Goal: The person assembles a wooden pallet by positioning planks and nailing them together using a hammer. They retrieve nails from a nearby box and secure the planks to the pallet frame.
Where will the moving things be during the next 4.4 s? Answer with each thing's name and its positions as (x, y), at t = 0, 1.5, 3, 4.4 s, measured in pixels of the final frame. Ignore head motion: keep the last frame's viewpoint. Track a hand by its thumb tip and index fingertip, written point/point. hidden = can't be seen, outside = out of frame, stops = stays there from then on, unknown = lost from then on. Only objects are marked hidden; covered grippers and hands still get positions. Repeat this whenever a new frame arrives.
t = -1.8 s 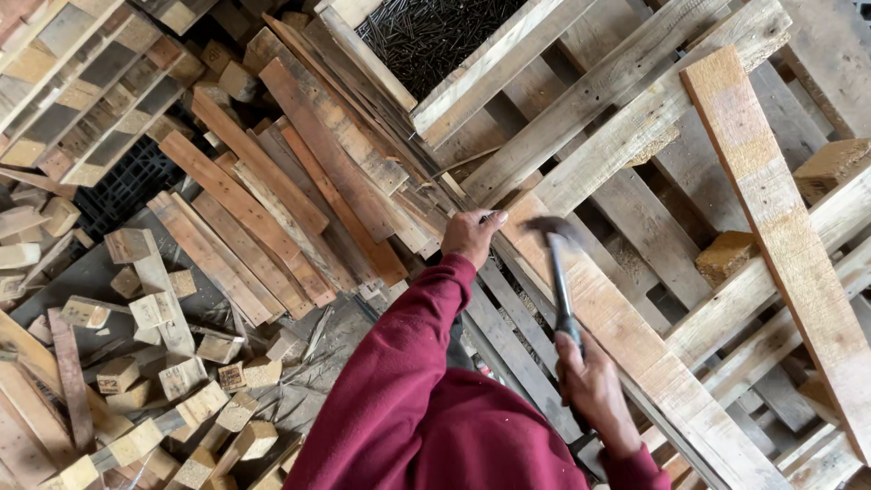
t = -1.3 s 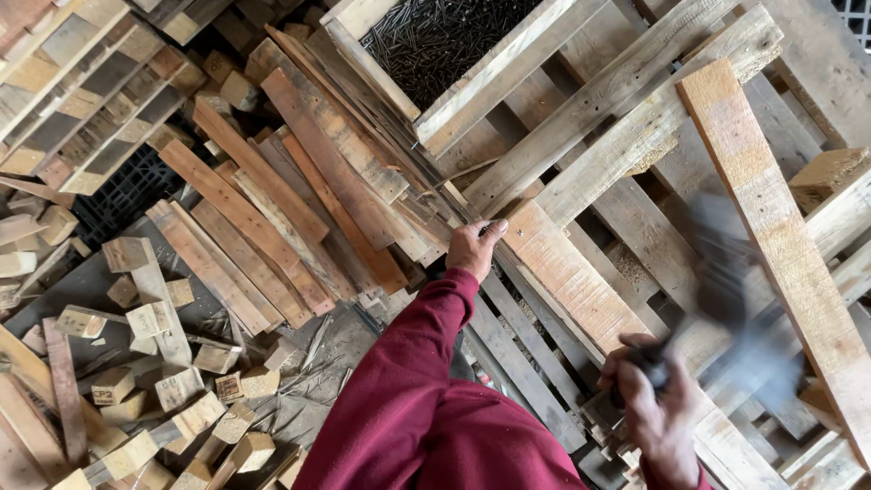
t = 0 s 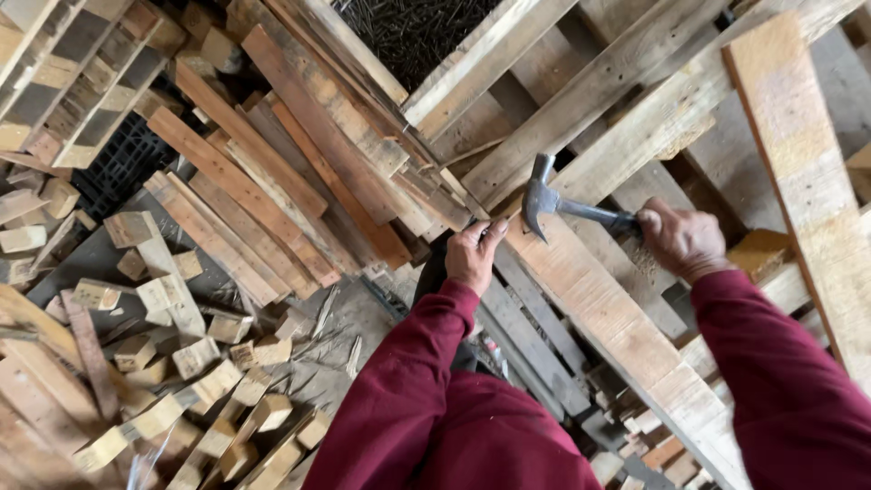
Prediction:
claw hammer with black grip: (599, 215) (563, 338) (571, 314) (616, 332)
bunch of dark nails: (487, 231) (490, 261) (507, 224) (495, 224)
left hand: (505, 221)/(500, 223) (501, 241)/(497, 245) (527, 228)/(529, 219) (513, 224)/(505, 216)
right hand: (640, 208)/(646, 218) (550, 372)/(542, 383) (566, 360)/(562, 367) (618, 348)/(581, 361)

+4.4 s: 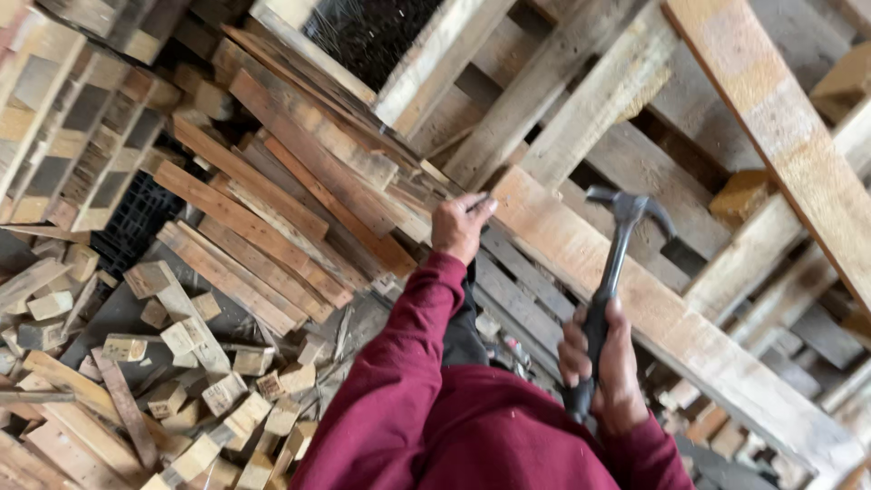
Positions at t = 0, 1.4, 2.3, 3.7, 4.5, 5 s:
claw hammer with black grip: (608, 283) (792, 409) (847, 342) (542, 251) (731, 420) (786, 487)
bunch of dark nails: (478, 204) (480, 200) (466, 203) (447, 253) (569, 221) (624, 265)
left hand: (495, 200)/(487, 195) (496, 195)/(490, 192) (479, 183)/(487, 186) (445, 223)/(445, 229) (578, 226)/(564, 221) (628, 268)/(613, 261)
right hand: (613, 299)/(579, 318) (642, 375)/(613, 336) (824, 355)/(761, 322) (556, 273)/(555, 294) (704, 449)/(704, 469) outside

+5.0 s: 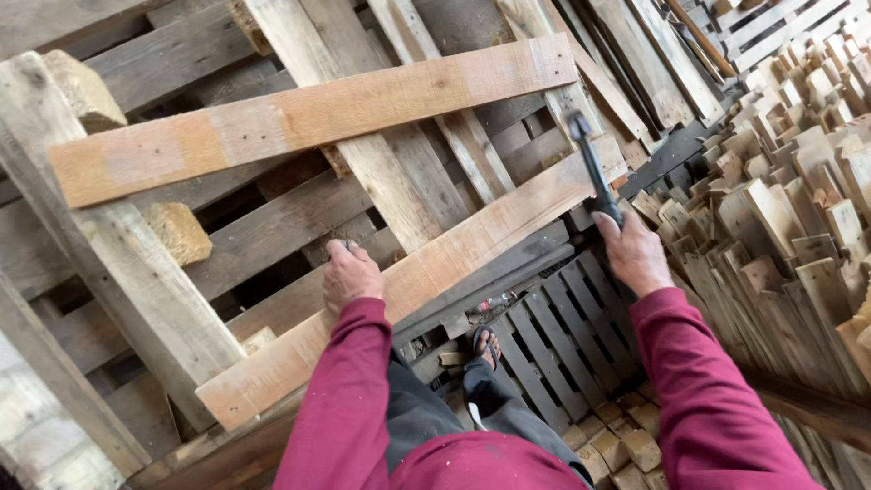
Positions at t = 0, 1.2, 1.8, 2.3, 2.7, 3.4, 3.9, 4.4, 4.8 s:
claw hammer with black grip: (599, 184) (590, 155) (499, 351) (525, 320) (526, 330) (484, 317) (484, 327) (498, 335) (503, 332)
bunch of dark nails: (346, 245) (354, 261) (329, 233) hidden hidden (388, 276) (407, 289) (418, 261) (426, 266)
left hand: (348, 245)/(340, 251) (357, 253)/(350, 251) (339, 229)/(327, 223) (365, 208)/(354, 223) (390, 222)/(380, 227) (380, 255)/(385, 249) (406, 270)/(401, 269) (438, 260)/(434, 255) (444, 269)/(441, 259)
right hand: (599, 222)/(615, 232) (602, 193)/(634, 194) (512, 379)/(519, 393) (516, 355)/(512, 348) (517, 369)/(514, 362) (487, 345)/(485, 355) (484, 351)/(479, 360) (490, 359)/(490, 369) (492, 369)/(487, 362)

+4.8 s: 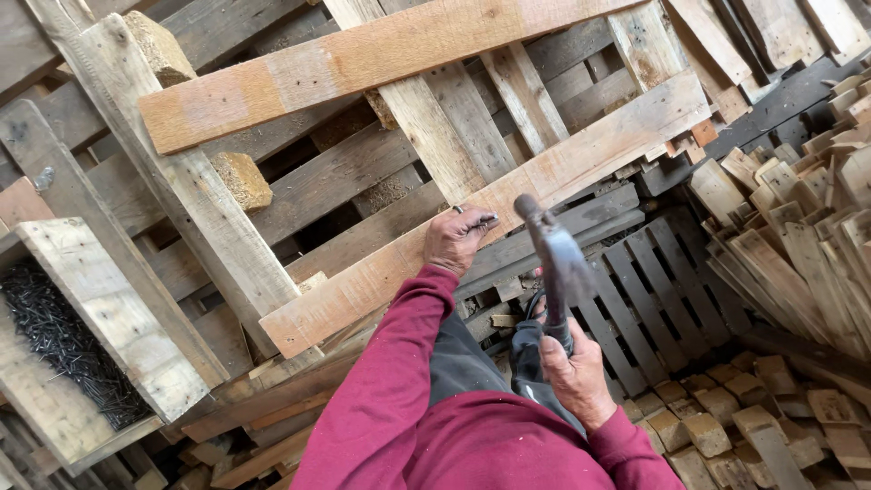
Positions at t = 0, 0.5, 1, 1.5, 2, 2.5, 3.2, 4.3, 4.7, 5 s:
claw hammer with black grip: (554, 293) (548, 285) (534, 276) (550, 275) (551, 286) (481, 182) (509, 151) stops
orange wooden plank with pale patches: (406, 45) (406, 45) (406, 45) (406, 45) (406, 45) (406, 45) (410, 67) outside outside outside
bunch of dark nails: (476, 222) (418, 183) (413, 179) (420, 177) (427, 177) hidden hidden hidden hidden hidden
left hand: (495, 226)/(493, 214) (424, 170)/(425, 172) (414, 164)/(416, 169) (423, 162)/(420, 158) (433, 169)/(439, 174) (437, 181)/(450, 193) (502, 33)/(478, 23) outside outside outside
right hand: (541, 333)/(537, 326) (554, 318)/(559, 328) (562, 300)/(565, 317) (567, 293)/(569, 311) (548, 306)/(550, 323) (527, 220)/(546, 194) (619, 14)/outside outside outside outside

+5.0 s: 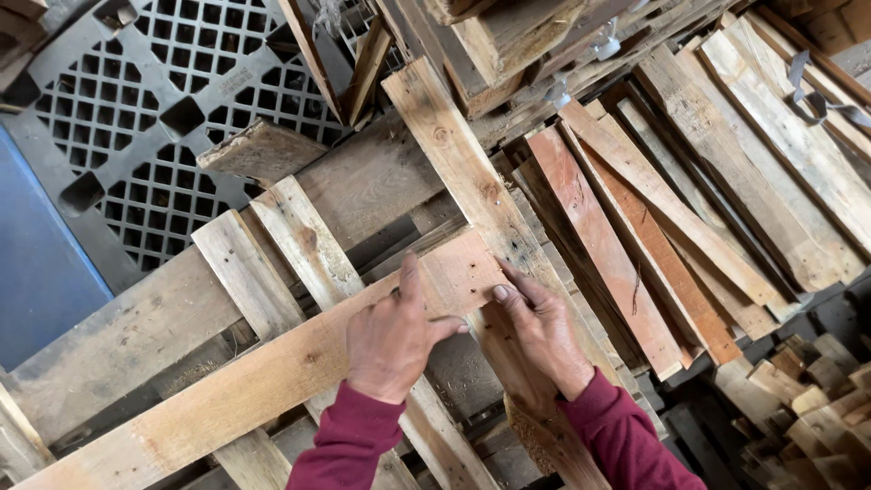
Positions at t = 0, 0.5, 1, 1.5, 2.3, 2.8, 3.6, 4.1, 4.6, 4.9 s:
claw hammer with black grip: outside outside outside outside outside outside outside outside (518, 478) (542, 434)
orange wooden plank with pale patches: (265, 381) (280, 370) (284, 372) (285, 374) (246, 403) stops
bunch of dark nails: hidden hidden hidden hidden (413, 416) outside (368, 422) (396, 287) (430, 280) (437, 274)
left hand: (458, 338)/(394, 254) (468, 328)/(419, 254) (468, 327)/(414, 252) (475, 328)/(423, 252) (398, 390)/(411, 376) (429, 484)/(448, 476) (334, 415)/(354, 414) (414, 281)/(418, 276) (452, 273)/(442, 258) (460, 270)/(449, 256)
right hand: (495, 293)/(490, 266) (486, 294)/(490, 266) (478, 304)/(485, 265) (489, 294)/(488, 266) (661, 400)/(633, 375) outside outside outside outside/(601, 460) (593, 486)/(606, 455)

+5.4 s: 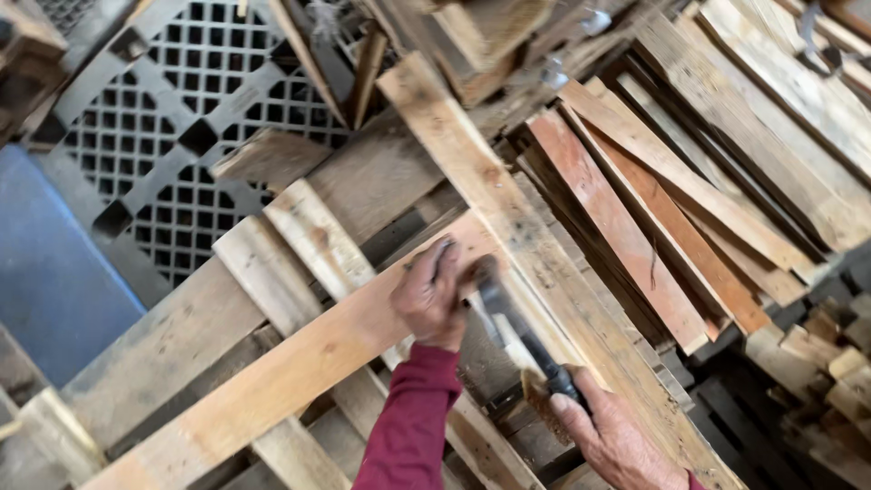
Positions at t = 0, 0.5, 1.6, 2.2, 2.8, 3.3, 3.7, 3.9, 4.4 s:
claw hammer with black grip: (533, 347) (534, 362) (537, 334) (554, 296) outside (633, 280) (542, 285) (470, 345) outside
bunch of dark nails: (442, 261) (421, 263) (430, 261) (456, 230) (395, 239) (382, 248) (372, 261) (340, 379) outside
left hand: (454, 249)/(445, 238) (437, 253)/(432, 247) (450, 250)/(448, 243) (474, 221)/(469, 210) (389, 228)/(402, 219) (376, 232)/(378, 227) (345, 250)/(349, 247) (309, 368)/(307, 359) outside
right hand: (558, 401)/(554, 388) (561, 402)/(559, 376) (562, 383)/(572, 379) (583, 345)/(586, 350) outside (664, 318)/(647, 328) (564, 285)/(575, 304) (505, 355)/(511, 352) (277, 464)/(308, 458)

